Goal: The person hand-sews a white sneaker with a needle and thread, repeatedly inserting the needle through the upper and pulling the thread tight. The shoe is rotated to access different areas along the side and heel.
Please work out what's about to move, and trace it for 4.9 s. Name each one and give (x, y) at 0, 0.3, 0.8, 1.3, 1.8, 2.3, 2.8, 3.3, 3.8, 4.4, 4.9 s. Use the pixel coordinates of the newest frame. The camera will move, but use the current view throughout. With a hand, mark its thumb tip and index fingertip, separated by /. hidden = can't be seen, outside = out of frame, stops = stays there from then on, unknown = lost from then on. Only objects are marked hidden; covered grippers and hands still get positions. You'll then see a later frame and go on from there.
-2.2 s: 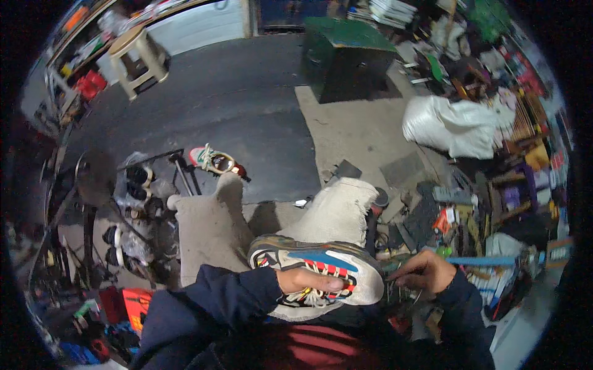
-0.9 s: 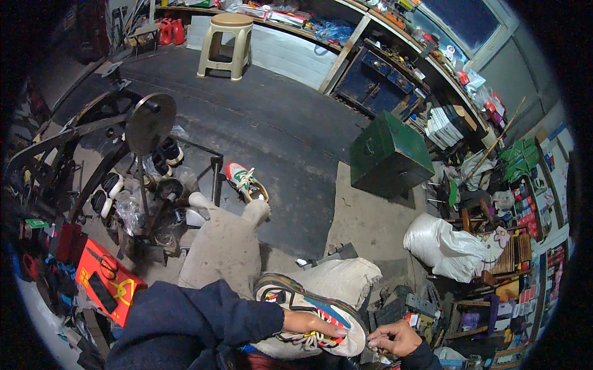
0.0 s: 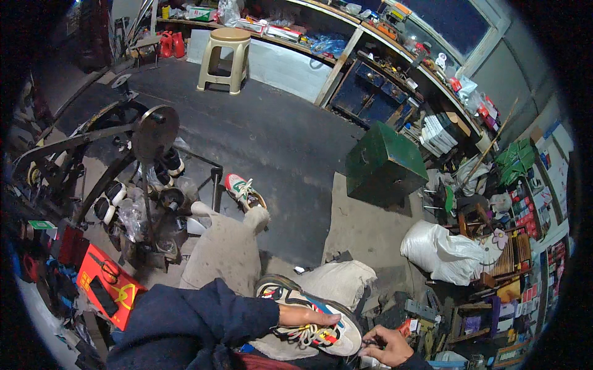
white sneaker with blue and red trim: (310, 314) (311, 314) (313, 316) (313, 317) (304, 313) (311, 312) (326, 300) (321, 316) stops
metal sewing awl needle: (368, 342) (365, 341) (376, 342) (370, 337) (371, 331) (374, 326) (375, 348) (383, 328) (364, 334) (360, 332) (360, 330)
thin dark sewing thread: hidden hidden hidden hidden hidden hidden (367, 342) (372, 325) (363, 320) stops
left hand: (341, 317)/(342, 333) (337, 315)/(339, 327) (328, 301)/(332, 318) (329, 305)/(329, 320) (252, 283)/(254, 300) (206, 225)/(197, 247) (357, 339)/(368, 333) (354, 327)/(354, 327) (356, 316)/(351, 319) stops
right hand: (360, 348)/(366, 339) (356, 347)/(376, 340) (390, 349)/(369, 325) (349, 340)/(365, 338) (347, 329)/(368, 329) (356, 327)/(365, 328) (377, 354)/(372, 347) (389, 337)/(385, 325) (371, 346)/(364, 342) (367, 342)/(360, 341) (366, 340)/(359, 337)

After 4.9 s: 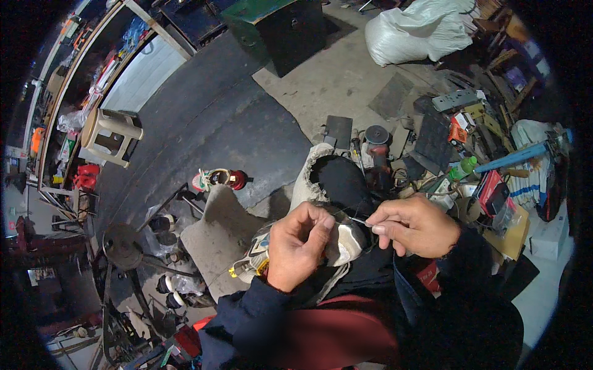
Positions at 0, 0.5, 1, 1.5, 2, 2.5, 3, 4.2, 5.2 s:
white sneaker with blue and red trim: (306, 243) (306, 243) (306, 243) (305, 242) (299, 243) (295, 243) (302, 245) (298, 246) (288, 238)
metal sewing awl needle: (363, 222) (435, 184) (421, 199) (372, 215) (372, 218) (364, 234) (376, 214) (366, 243) (357, 237)
thin dark sewing thread: (347, 212) (352, 207) (358, 219) (312, 216) hidden hidden hidden (369, 228) hidden
left hand: (330, 219)/(329, 226) (326, 214)/(325, 222) (327, 214)/(327, 223) (284, 216)/(293, 212) (151, 284)/(159, 285) (171, 305)/(176, 304) (203, 275)/(202, 266) (357, 261)/(346, 212) (350, 247)/(341, 202)
right hand: (379, 230)/(371, 229) (437, 151)/(418, 160) (409, 194)/(395, 215) (340, 250)/(371, 229) (338, 249)/(372, 228) (333, 254)/(365, 238) (354, 227)/(369, 221) (389, 248)/(366, 239) (363, 235)/(360, 234)

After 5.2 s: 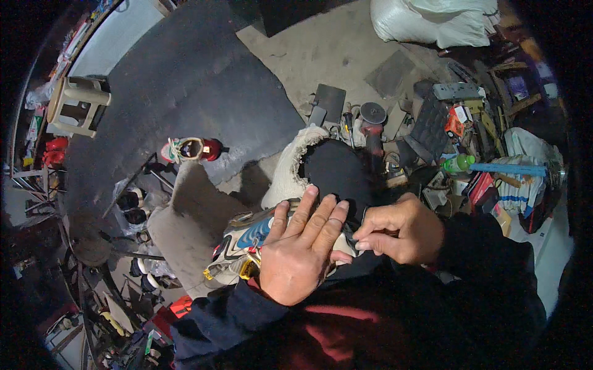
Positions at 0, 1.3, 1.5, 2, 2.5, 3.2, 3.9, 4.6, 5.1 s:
white sneaker with blue and red trim: (276, 240) (267, 276) (280, 262) (293, 254) (277, 259) (268, 268) (285, 254) (293, 249) (284, 258)
metal sewing awl needle: (358, 244) (382, 221) (379, 226) (391, 228) (390, 228) (391, 223) (431, 209) (388, 212) (384, 206)
left hand: (350, 256)/(345, 203) (211, 293)/(216, 295) (213, 282)/(226, 281) (305, 273)/(332, 225) (329, 259)/(348, 231) (308, 241)/(344, 235) (297, 227)/(327, 228) (281, 238)/(297, 235) (179, 268)/(202, 283)
right hand: (365, 243)/(361, 240) (392, 230)/(384, 224) (388, 233)/(382, 227) (398, 230)/(390, 226) (404, 227)/(393, 224) (389, 239)/(390, 220) (435, 213)/(426, 192) (363, 234)/(381, 221) (350, 227)/(375, 212)

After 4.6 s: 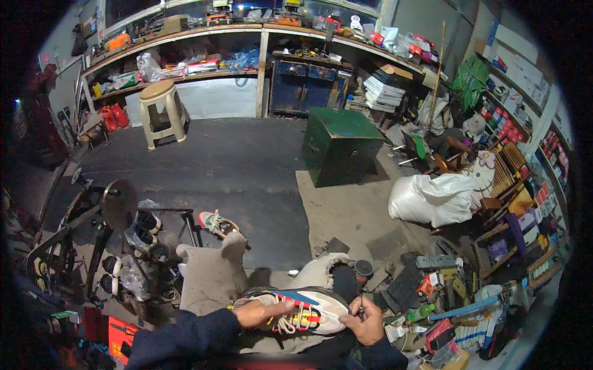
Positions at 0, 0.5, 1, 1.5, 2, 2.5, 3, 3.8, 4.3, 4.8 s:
metal sewing awl needle: (360, 310) (361, 301) (364, 301) (358, 315) (353, 318) (354, 311) (353, 313) (353, 323) (350, 324) (352, 313)
left hand: (289, 303)/(294, 311) (211, 281)/(214, 303) (184, 273)/(187, 280) (337, 320)/(344, 308) (343, 323)/(355, 314) (341, 317)/(347, 309) (344, 319)/(347, 313) (340, 304)/(340, 302) stops
right hand: (341, 321)/(354, 316) (336, 309)/(353, 304) (359, 307)/(363, 298) (365, 320)/(355, 318) (359, 323)/(350, 323) (359, 319)/(351, 315) (359, 316)/(349, 313) (360, 331)/(355, 323) (357, 331)/(350, 328) (358, 321)/(352, 308)

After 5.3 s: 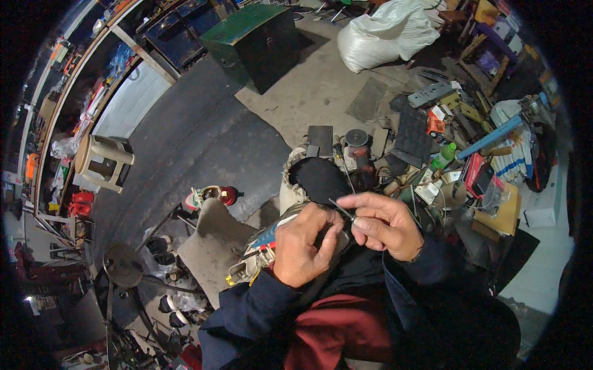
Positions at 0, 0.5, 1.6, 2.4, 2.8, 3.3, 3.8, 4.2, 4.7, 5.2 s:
white sneaker with blue and red trim: (276, 240) (281, 240) (283, 244) (289, 243) (287, 243) (284, 241) (289, 239) stops
metal sewing awl needle: (345, 212) (354, 232) (378, 191) (357, 204) (356, 210) (354, 224) (357, 211) (381, 198) (356, 233) (350, 229)
left hand: (336, 229)/(336, 224) (330, 229)/(328, 226) (323, 215)/(323, 217) (188, 237)/(201, 228) (146, 289)/(152, 284) (158, 302)/(164, 301) (180, 284)/(180, 279) (352, 253)/(322, 197) (350, 250)/(323, 199) (346, 246)/(329, 202)
right hand: (359, 221)/(341, 204) (366, 239)/(353, 230) (371, 195)/(362, 181) (335, 235)/(354, 221) (332, 243)/(361, 226) (328, 250)/(355, 233) (337, 234)/(355, 226) (387, 200)/(377, 188) (372, 244)/(352, 225) (377, 234)/(353, 226)

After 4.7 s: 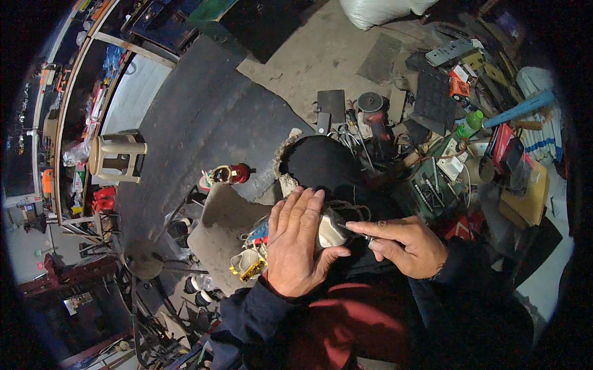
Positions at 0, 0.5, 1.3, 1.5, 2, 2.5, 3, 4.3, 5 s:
white sneaker with blue and red trim: (287, 239) (285, 238) (272, 233) (267, 235) (275, 246) (280, 245) (288, 239) (304, 224) (302, 223)
metal sewing awl needle: (357, 232) (351, 226) (339, 219) (346, 218) (355, 209) (361, 205) (351, 214) (357, 211) (398, 176)
left hand: (350, 250)/(318, 191) (346, 244)/(326, 194) (339, 230)/(324, 187) (331, 240)/(311, 196) (178, 298)/(182, 298) (262, 266)/(257, 260) (243, 267)/(253, 266) (302, 219)/(323, 205) (282, 215)/(307, 210)
right hand: (374, 245)/(352, 222) (381, 234)/(354, 222) (348, 217)/(345, 214) (357, 220)/(352, 216) (362, 212)/(358, 207) (369, 208)/(363, 203) (360, 219)/(354, 213) (360, 217)/(360, 205) (386, 196)/(406, 173)

